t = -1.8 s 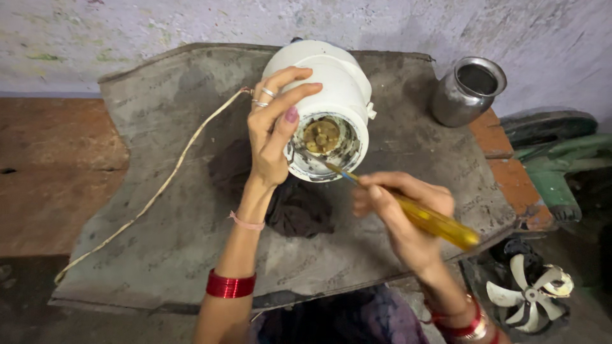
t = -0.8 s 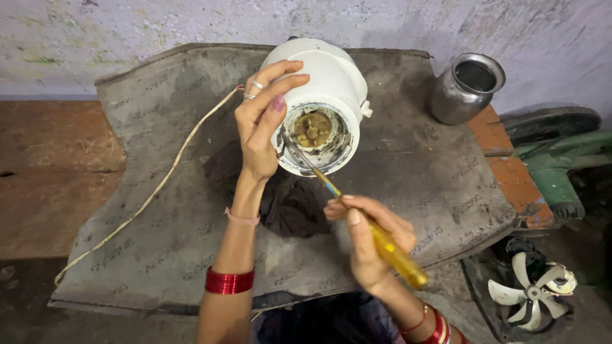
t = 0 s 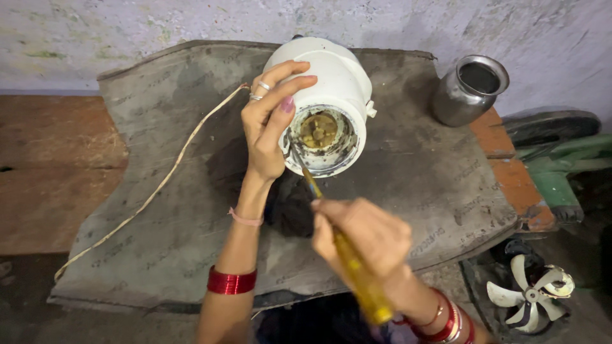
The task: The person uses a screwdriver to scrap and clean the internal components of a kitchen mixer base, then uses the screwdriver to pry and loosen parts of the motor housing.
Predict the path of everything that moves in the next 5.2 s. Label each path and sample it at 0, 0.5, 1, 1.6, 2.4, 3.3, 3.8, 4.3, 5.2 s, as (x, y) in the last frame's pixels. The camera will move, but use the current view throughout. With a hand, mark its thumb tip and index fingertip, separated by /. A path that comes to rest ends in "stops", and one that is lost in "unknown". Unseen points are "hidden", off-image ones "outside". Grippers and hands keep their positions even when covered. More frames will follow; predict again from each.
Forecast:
yellow-handled screwdriver: (335, 231) (393, 186) (381, 154) (282, 235) (309, 233) (387, 133) (324, 235) (420, 187) (373, 196)
left hand: (292, 103)/(312, 81) (290, 101)/(313, 79) (292, 105)/(313, 85) (305, 101)/(321, 83) (301, 103)/(318, 83) (294, 106)/(313, 86) (296, 98)/(314, 79) (296, 99)/(315, 80) (289, 100)/(310, 79)
right hand: (321, 211)/(322, 201) (384, 177)/(370, 171) (357, 145)/(344, 146) (269, 216)/(269, 192) (296, 205)/(298, 200) (372, 124)/(357, 132) (307, 213)/(302, 210) (405, 166)/(384, 173) (372, 185)/(353, 186)

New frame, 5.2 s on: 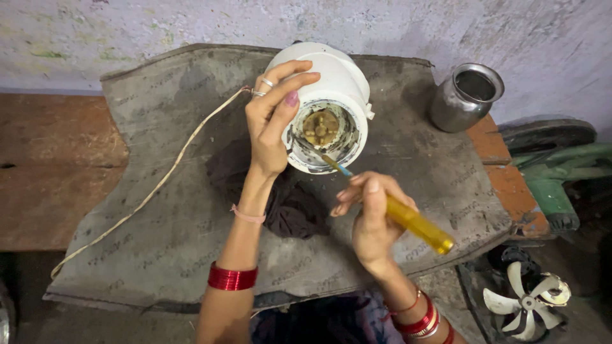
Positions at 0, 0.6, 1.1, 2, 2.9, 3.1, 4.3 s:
white mixer base: (319, 103) (321, 112) (320, 108) (321, 114) (326, 111) (327, 109) (331, 115)
yellow-handled screwdriver: (375, 193) (415, 139) (381, 131) (399, 109) (473, 96) (483, 148) (404, 191)
left hand: (295, 97)/(316, 77) (288, 120)/(282, 80) (309, 112)/(280, 81) (281, 94)/(300, 89) (338, 69)/(352, 62) (335, 79)/(350, 61) (328, 87)/(351, 68)
right hand: (374, 182)/(356, 183) (413, 123)/(399, 119) (356, 132)/(372, 118) (373, 105)/(381, 109) (498, 100)/(478, 60) (471, 132)/(467, 122) (361, 170)/(365, 165)

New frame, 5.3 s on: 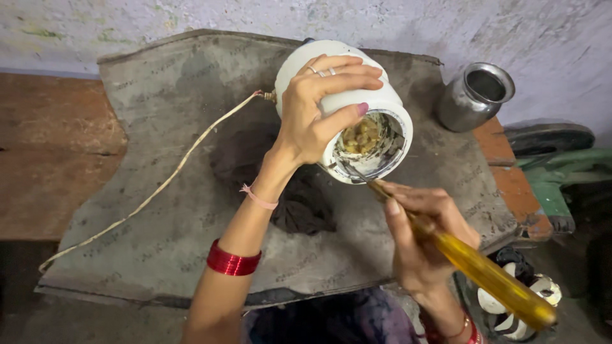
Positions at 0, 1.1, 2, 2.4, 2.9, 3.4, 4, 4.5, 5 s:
white mixer base: (344, 111) (345, 104) (343, 96) (341, 95) (343, 90) (341, 87) (319, 49) (319, 60) (319, 60)
yellow-handled screwdriver: (442, 242) (437, 262) (393, 251) (387, 249) (389, 238) (441, 196) (410, 183) (403, 181) (435, 161)
left hand: (362, 112)/(374, 86) (369, 71)/(376, 52) (369, 52)/(371, 40) (370, 47)/(370, 39) (373, 40)/(369, 30) (367, 24)/(370, 19) outside (342, 149)/(339, 157) (318, 137)/(320, 142)
right hand: (393, 198)/(401, 203) (424, 224)/(422, 219) (383, 214)/(388, 221) (377, 210)/(385, 215) (382, 202)/(388, 208) (423, 171)/(429, 167) (396, 171)/(395, 167) (378, 171)/(380, 162) (374, 151)/(375, 145)

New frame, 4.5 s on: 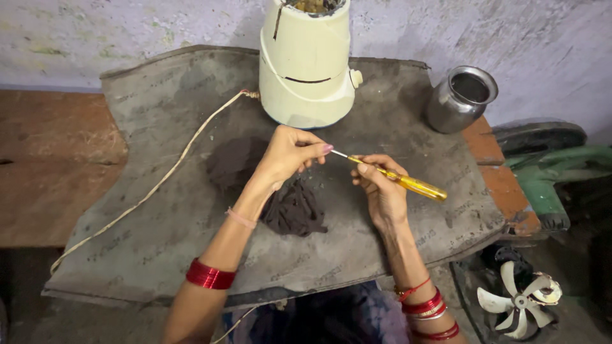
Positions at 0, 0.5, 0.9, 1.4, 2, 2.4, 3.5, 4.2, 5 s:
white mixer base: (306, 61) (306, 61) (306, 61) (304, 61) (315, 70) (316, 66) (319, 65) stops
yellow-handled screwdriver: (387, 174) (413, 151) (461, 35) (431, 8) (436, 19) (455, 32) (474, 43) (482, 35) (474, 37)
left hand: (329, 145)/(327, 153) (306, 134)/(308, 139) (241, 73)/(240, 60) (284, 0)/outside (313, 35)/outside (312, 44)/outside (315, 42)/outside (319, 46)/outside (320, 51)/(313, 3)
right hand: (364, 166)/(365, 158) (357, 144)/(358, 139) (407, 9)/(399, 18) outside (404, 31)/(403, 29) (411, 43)/(422, 34) (429, 47)/(438, 43) (428, 41)/(438, 42) (411, 52)/(425, 51)

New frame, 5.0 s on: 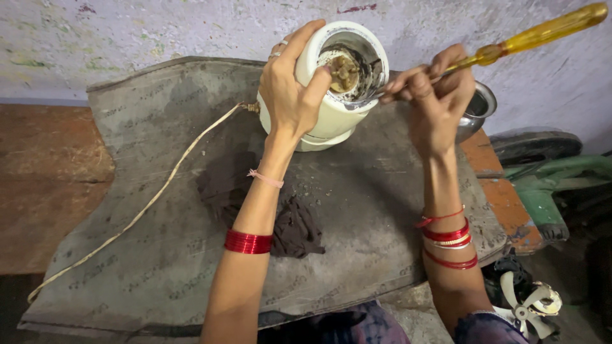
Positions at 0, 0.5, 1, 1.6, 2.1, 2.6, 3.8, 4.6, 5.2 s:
yellow-handled screwdriver: (483, 57) (478, 60) (471, 62) (480, 61) (476, 66) (473, 65) (476, 61) (477, 62) (486, 61)
right hand: (419, 72)/(433, 70) (408, 79)/(424, 74) (402, 81)/(418, 79) (404, 83)/(421, 81) (394, 85)/(414, 82) (397, 81)/(412, 84) (402, 81)/(419, 81) (407, 79)/(424, 78) (413, 74)/(430, 76)

